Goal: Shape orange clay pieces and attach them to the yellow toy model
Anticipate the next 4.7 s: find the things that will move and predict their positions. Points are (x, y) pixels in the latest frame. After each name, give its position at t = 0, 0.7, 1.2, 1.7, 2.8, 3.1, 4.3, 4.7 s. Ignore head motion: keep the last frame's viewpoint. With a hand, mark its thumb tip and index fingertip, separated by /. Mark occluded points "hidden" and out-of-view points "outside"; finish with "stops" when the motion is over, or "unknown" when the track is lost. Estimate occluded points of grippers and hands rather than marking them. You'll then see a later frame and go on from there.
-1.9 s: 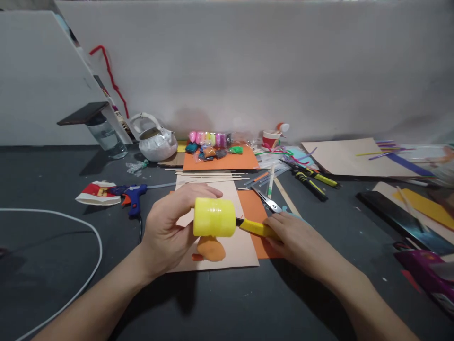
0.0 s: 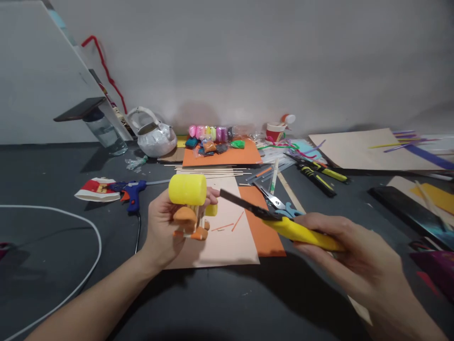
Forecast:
yellow toy bike model with orange clay: (192, 207) (212, 231) (222, 240) (223, 241) (213, 218) (214, 221) (229, 266) (222, 266)
yellow and black utility knife: (291, 227) (280, 251) (288, 254) (291, 256) (305, 187) (269, 205) (268, 215) (268, 215)
left hand: (212, 200)/(211, 201) (227, 227)/(226, 213) (218, 223)/(231, 225) (217, 222)/(231, 225) (227, 218)/(227, 209) (233, 233)/(226, 207) (240, 255)/(241, 234) (214, 233)/(215, 230)
right hand: (294, 238)/(292, 229) (302, 250)/(288, 249) (316, 251)/(300, 249) (318, 254)/(301, 251) (308, 211)/(309, 202) (273, 211)/(275, 213) (250, 235)/(240, 231) (234, 240)/(226, 236)

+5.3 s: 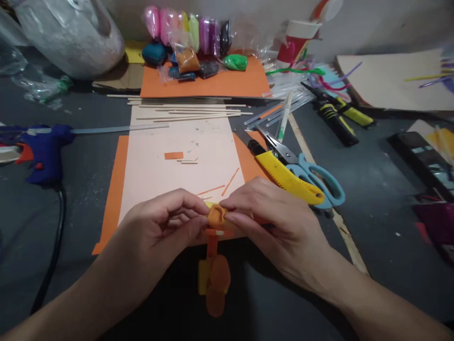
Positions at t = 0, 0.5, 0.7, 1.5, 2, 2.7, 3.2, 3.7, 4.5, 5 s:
yellow toy bike model with orange clay: (214, 250) (215, 249) (216, 250) (219, 252) (218, 253) (222, 253) (223, 254) (222, 256) (223, 247) (223, 242)
left hand: (214, 213)/(213, 221) (203, 218)/(216, 217) (204, 219)/(215, 219) (220, 242)/(219, 219) (210, 236)/(212, 237) (214, 239)/(215, 240) (214, 239)/(217, 235) (213, 234)/(211, 243) (211, 228)/(201, 245) (208, 223)/(199, 232)
right hand: (226, 213)/(219, 213) (230, 212)/(225, 212) (230, 214)/(224, 216) (230, 213)/(226, 219) (234, 224)/(229, 231) (240, 220)/(236, 230) (226, 239)/(225, 241) (220, 231)/(227, 246) (230, 217)/(232, 239) (229, 231)/(229, 198)

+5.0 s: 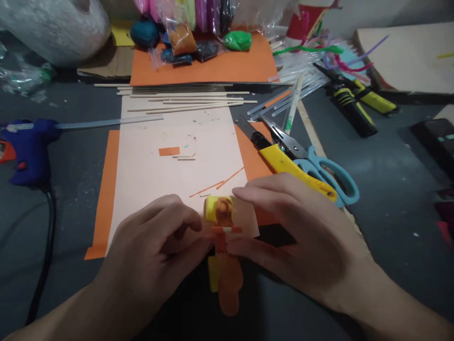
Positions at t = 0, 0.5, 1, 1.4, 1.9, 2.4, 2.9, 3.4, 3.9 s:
yellow toy bike model with orange clay: (223, 248) (212, 243) (219, 274) (206, 290) (223, 284) (220, 279) (221, 309) (190, 274) (193, 256)
left hand: (206, 227)/(196, 237) (209, 222)/(208, 217) (227, 252)/(215, 186) (236, 284)/(218, 202) (212, 258)/(200, 236) (214, 275)/(225, 258) (222, 280)/(224, 230) (230, 297)/(217, 265) (205, 235)/(213, 257)
right hand: (229, 238)/(229, 200) (223, 217)/(222, 200) (230, 254)/(235, 203) (223, 258)/(219, 214) (249, 239)/(244, 209) (249, 237)/(239, 210) (254, 265)/(241, 223) unknown

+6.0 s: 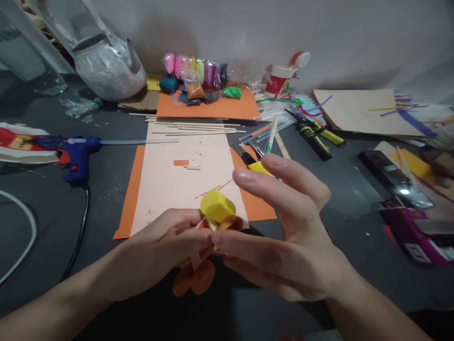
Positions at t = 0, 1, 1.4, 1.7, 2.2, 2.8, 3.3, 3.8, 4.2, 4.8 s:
yellow toy bike model with orange clay: (209, 237) (208, 240) (209, 240) (214, 240) (215, 243) (214, 221) (213, 225) (222, 231) (223, 236) (224, 238)
left hand: (221, 230)/(223, 231) (214, 230)/(222, 248) (212, 226)/(234, 233) (220, 228)/(227, 247) (226, 238)/(241, 235) (217, 225)/(231, 204) (217, 227)/(233, 210) (233, 233)/(242, 236) (233, 238)/(239, 248) (232, 239)/(240, 252)
right hand: (230, 241)/(216, 236) (244, 273)/(234, 226) (243, 263)/(230, 203) (221, 261)/(226, 205) (223, 250)/(233, 203) (239, 243)/(233, 230) (238, 239)/(237, 216) (246, 218)/(239, 218) (247, 226)/(241, 231) (243, 234)/(238, 240)

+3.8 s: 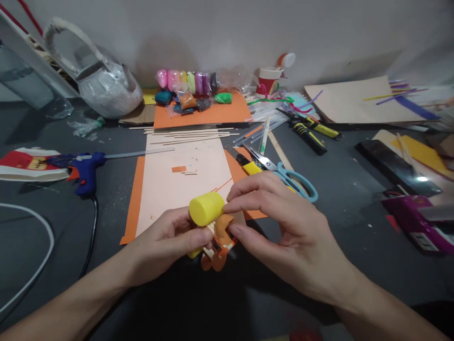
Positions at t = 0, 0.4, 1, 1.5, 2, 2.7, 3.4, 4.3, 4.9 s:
yellow toy bike model with orange clay: (211, 229) (213, 233) (214, 235) (214, 236) (212, 236) (194, 225) (183, 214) (202, 224) (187, 212)
yellow and black utility knife: (254, 170) (254, 170) (254, 170) (254, 170) (254, 170) (257, 174) (263, 167) (227, 199) (227, 198)
left hand: (221, 230)/(232, 233) (222, 235)/(230, 244) (222, 236)/(229, 247) (221, 238)/(227, 250) (219, 234)/(228, 237) (193, 203)/(218, 203) (192, 192)/(194, 205) (207, 210)/(210, 212) (198, 199)/(194, 203)
right hand: (232, 215)/(224, 216) (234, 223)/(227, 228) (231, 230)/(226, 236) (235, 233)/(224, 235) (242, 233)/(227, 220) (257, 184)/(266, 180) (257, 176)/(256, 166) (228, 193)/(222, 203) (225, 189)/(222, 198)

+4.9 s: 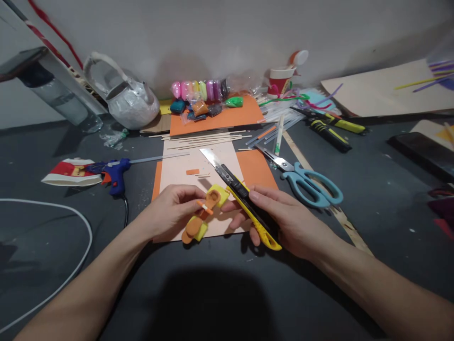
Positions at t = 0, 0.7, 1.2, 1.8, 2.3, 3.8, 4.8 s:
yellow toy bike model with orange clay: (204, 213) (215, 199) (218, 200) (217, 201) (215, 204) stops
yellow and black utility knife: (243, 199) (273, 191) (290, 224) (277, 233) (278, 233) (282, 235) (281, 235)
left hand: (214, 201)/(211, 205) (226, 200)/(209, 190) (228, 198)/(212, 198) (231, 196)/(214, 193) (225, 190)/(212, 190) (226, 191)/(217, 190) (227, 192)/(212, 189)
right hand: (241, 190)/(237, 200) (264, 176)/(265, 197) (280, 213)/(285, 244) (266, 216)/(269, 251) (267, 216)/(273, 254) (272, 220)/(269, 255) (276, 232)/(275, 260)

